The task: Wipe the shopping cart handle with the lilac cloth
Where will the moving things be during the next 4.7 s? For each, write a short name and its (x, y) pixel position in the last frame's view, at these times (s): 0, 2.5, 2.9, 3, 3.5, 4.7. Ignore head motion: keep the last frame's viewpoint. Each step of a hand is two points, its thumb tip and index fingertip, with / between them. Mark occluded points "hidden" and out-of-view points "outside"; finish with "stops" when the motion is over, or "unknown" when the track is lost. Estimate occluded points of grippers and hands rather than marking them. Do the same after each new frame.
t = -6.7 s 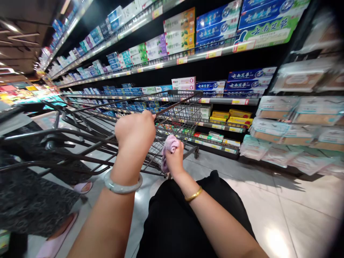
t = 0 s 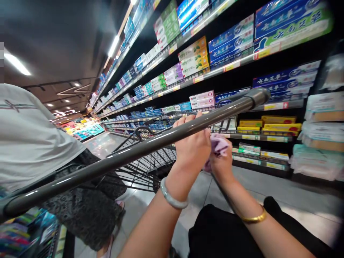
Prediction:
lilac cloth: hidden (205, 150) (202, 152) (195, 159) (193, 159) (203, 158)
dark grey shopping cart: (161, 154) (197, 149) (197, 147) (199, 147) (195, 150) (196, 151)
left hand: (207, 130)/(201, 115) (184, 136)/(180, 135) (183, 133)/(181, 134) (183, 133)/(180, 135) (185, 133)/(184, 130) (184, 134)/(183, 126)

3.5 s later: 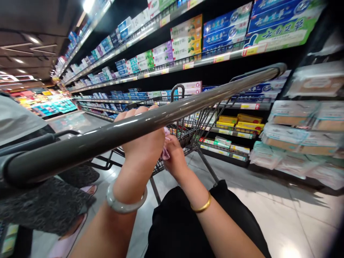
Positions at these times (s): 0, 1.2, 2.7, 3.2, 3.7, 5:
lilac cloth: (166, 145) (177, 146) hidden hidden hidden (233, 57)
dark grey shopping cart: (167, 136) (166, 137) hidden hidden (121, 176) (82, 138)
right hand: (161, 151)/(157, 143) (178, 150)/(174, 142) unknown

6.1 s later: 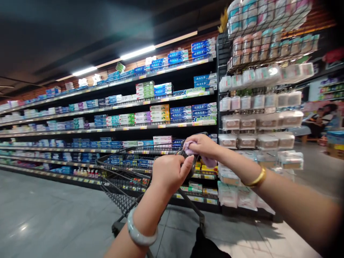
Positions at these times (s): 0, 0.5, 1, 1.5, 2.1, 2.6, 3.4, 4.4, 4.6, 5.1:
lilac cloth: (190, 148) (190, 150) (191, 152) (192, 155) (192, 156) (200, 154) (205, 143) (210, 152) (226, 153) (207, 155)
dark grey shopping cart: (140, 181) (153, 177) (154, 173) (149, 174) (142, 186) (153, 177) (159, 172) (145, 181) (146, 186) (141, 188)
left hand: (192, 157)/(182, 173) (185, 159)/(176, 176) (177, 165)/(168, 184) (181, 172)/(175, 192) (191, 165)/(185, 184) (197, 158)/(191, 173) (199, 156)/(195, 172) (174, 161)/(178, 165) (167, 170)/(163, 178) (173, 173)/(167, 181)
right hand: (189, 148)/(185, 152) (189, 148)/(186, 152) (192, 147)/(188, 150) (194, 150)/(189, 154) (191, 152)/(187, 157) (201, 152)/(194, 155) (205, 146)/(199, 147) (178, 167)/(179, 168) (187, 162)/(188, 163) (187, 172)/(182, 163)

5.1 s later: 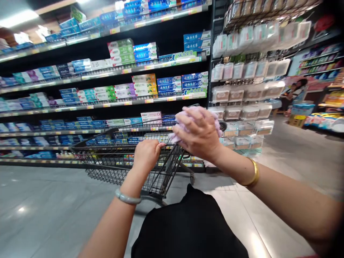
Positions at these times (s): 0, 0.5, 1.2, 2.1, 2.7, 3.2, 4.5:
lilac cloth: (198, 120) (197, 125) (188, 127) (177, 140) (191, 136) (184, 139) (171, 143)
dark grey shopping cart: (132, 159) (126, 162) (122, 160) (141, 146) (139, 151) (138, 151) (133, 154)
left hand: (164, 143)/(158, 151) (170, 143)/(164, 150) (168, 140)/(164, 146) (168, 140)/(167, 140) (163, 141)/(165, 137) (162, 141)/(163, 141) (155, 142)/(155, 145)
right hand: (177, 138)/(173, 131) (177, 144)/(175, 140) (176, 139)/(172, 134) (176, 143)/(172, 142) (183, 143)/(183, 141) (178, 144)/(178, 137) (169, 148)/(166, 144)

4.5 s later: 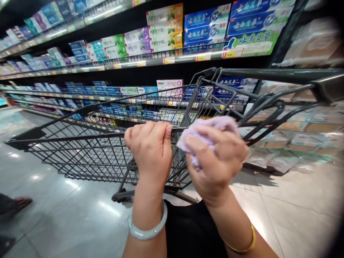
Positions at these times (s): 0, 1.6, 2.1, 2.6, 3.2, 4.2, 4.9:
lilac cloth: (204, 135) (242, 136) (221, 140) (203, 143) (222, 136) (251, 134) (253, 135)
dark grey shopping cart: (126, 143) (122, 147) (122, 152) (120, 148) (150, 130) (172, 126) (168, 134)
left hand: (169, 127)/(170, 130) (180, 134)/(184, 135) (180, 135)/(184, 136) (179, 135)/(183, 136) (179, 130)/(179, 126) (202, 124)/(198, 124) (199, 123)/(194, 130)
right hand: (199, 143)/(195, 137) (214, 143)/(220, 141) unknown

